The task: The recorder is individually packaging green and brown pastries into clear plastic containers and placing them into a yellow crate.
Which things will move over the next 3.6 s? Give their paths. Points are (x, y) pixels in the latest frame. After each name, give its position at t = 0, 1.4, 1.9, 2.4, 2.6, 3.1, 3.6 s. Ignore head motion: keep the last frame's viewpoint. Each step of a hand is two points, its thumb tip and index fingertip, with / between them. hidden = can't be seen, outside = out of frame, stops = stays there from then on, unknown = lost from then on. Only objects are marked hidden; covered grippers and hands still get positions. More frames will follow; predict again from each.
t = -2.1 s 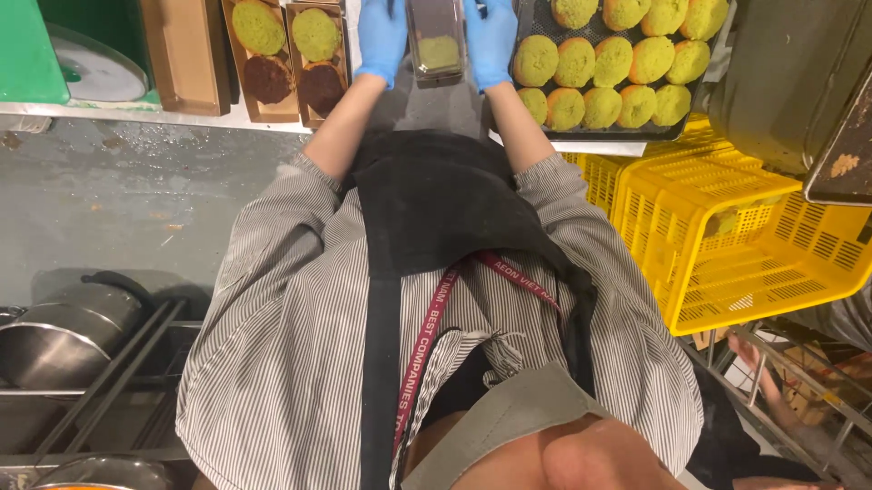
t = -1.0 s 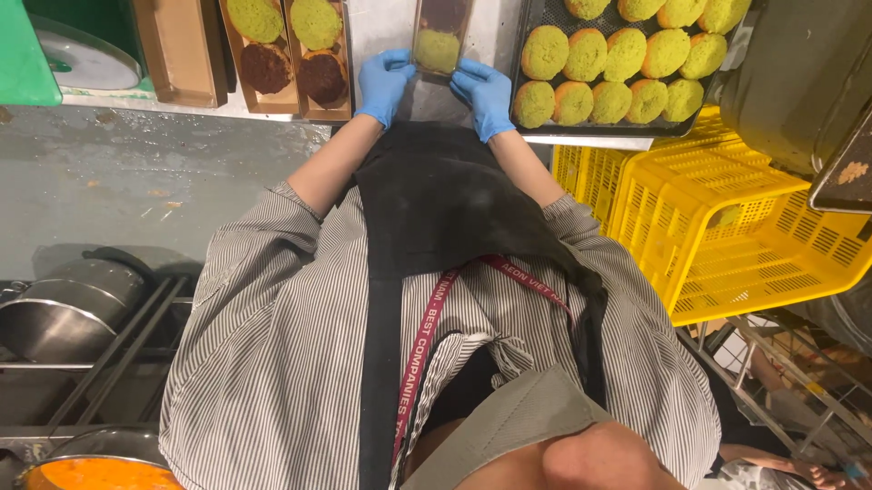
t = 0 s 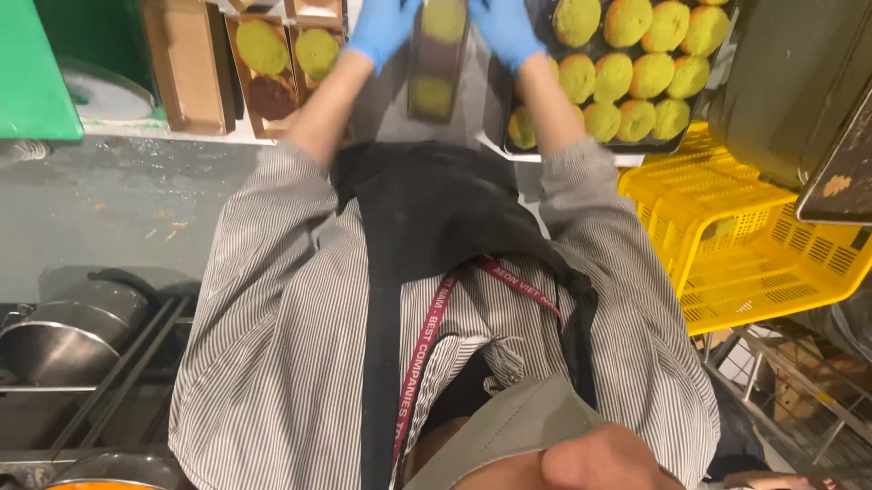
clear-lidded box of green and brown pastries: (437, 57) (414, 80) (668, 183) (685, 223) (639, 211) (610, 208) (593, 205)
left hand: (411, 0)/(402, 3) (430, 45)/(404, 20) (549, 38)/(568, 19) (547, 14)/(561, 4) (556, 26)/(567, 8) (536, 15)/outside (530, 25)/(540, 8)
right hand: (487, 8)/(493, 7) (444, 43)/(434, 34) (683, 185)/(663, 184) (681, 211)/(693, 225) (637, 206)/(645, 225) (612, 205)/(616, 213) (598, 214)/(600, 215)

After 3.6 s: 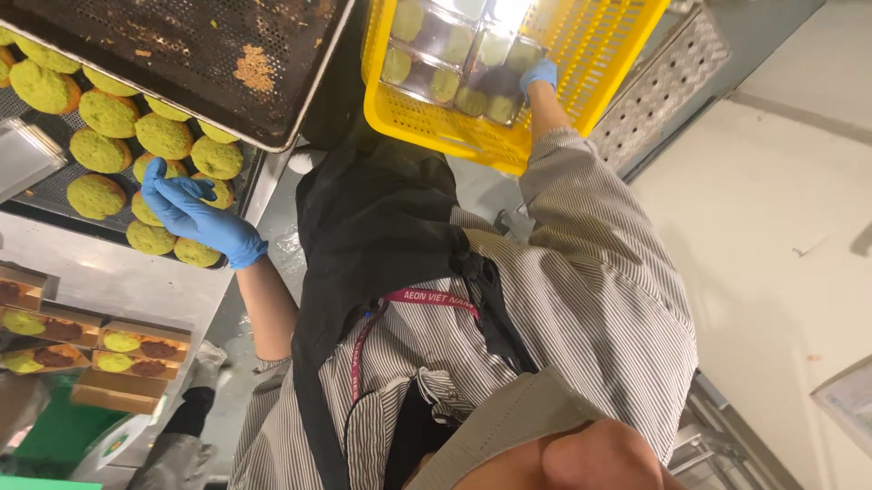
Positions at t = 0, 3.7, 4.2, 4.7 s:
brown box of green and brown pastries: (14, 290) (184, 202) (148, 219) (135, 229)
clear plastic lid: (20, 158) hidden hidden (154, 103)
right hand: (526, 84)/(531, 80) (216, 179)/(190, 168) unknown

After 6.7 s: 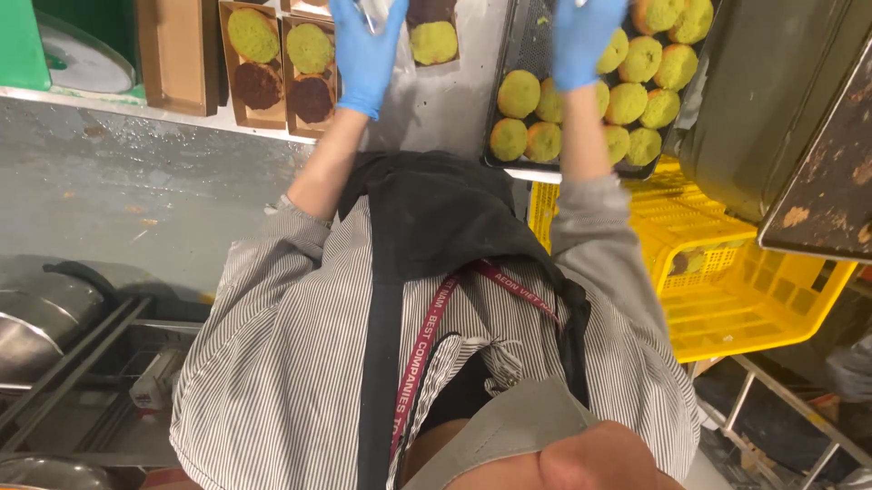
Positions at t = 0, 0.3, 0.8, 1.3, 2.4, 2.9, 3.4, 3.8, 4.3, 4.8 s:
brown box of green and brown pastries: (432, 14) (430, 11) (447, 21) (420, 30) (411, 39) (408, 47) (418, 75) (400, 103) (415, 95) (602, 149)
clear plastic lid: (384, 24) (424, 8) (447, 17) (420, 30) (411, 38) (408, 47) (418, 72) (401, 100) (417, 92) (608, 149)
left hand: (400, 1)/outside (427, 1)/outside outside (388, 19)/(383, 21) (391, 51)/(384, 39) (383, 70)/(380, 56) (394, 17)/(385, 24) (391, 45)/(391, 49) (430, 66)/(408, 21) (618, 132)/(647, 98)
right hand: outside (437, 54)/(435, 23) (460, 4)/outside (451, 18)/(458, 20) (430, 52)/(432, 29) (427, 70)/(428, 51) (449, 24)/(452, 28) (427, 55)/(420, 50) (441, 73)/(439, 55) (607, 150)/(612, 129)

